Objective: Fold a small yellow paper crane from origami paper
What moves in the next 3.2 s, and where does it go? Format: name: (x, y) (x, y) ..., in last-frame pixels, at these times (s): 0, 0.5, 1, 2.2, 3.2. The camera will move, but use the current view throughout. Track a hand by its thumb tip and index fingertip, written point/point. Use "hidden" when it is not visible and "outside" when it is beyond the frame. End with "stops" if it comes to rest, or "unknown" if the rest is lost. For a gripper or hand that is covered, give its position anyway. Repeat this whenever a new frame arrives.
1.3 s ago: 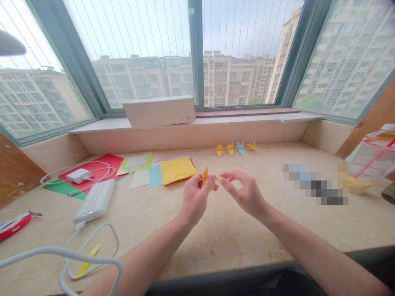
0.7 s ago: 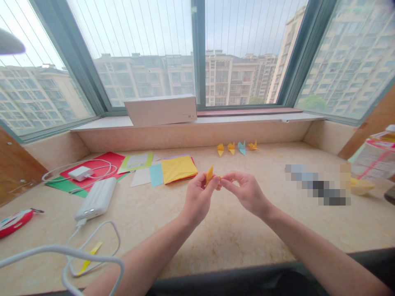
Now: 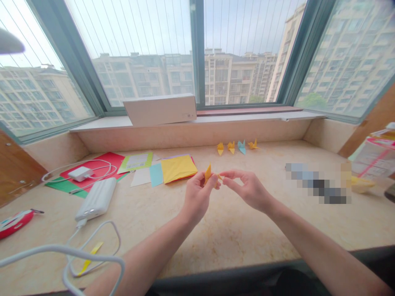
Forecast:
small yellow paper crane: (210, 175) (212, 176) (216, 179) (217, 174) (220, 179)
left hand: (218, 176)/(218, 182) (219, 176)/(219, 183) (226, 181)/(220, 174) (219, 176)/(220, 173) (221, 180)/(215, 177)
right hand: (224, 180)/(219, 180) (225, 177)/(222, 184) (223, 177)/(220, 179) (226, 172)/(223, 167) (222, 182)/(218, 173)

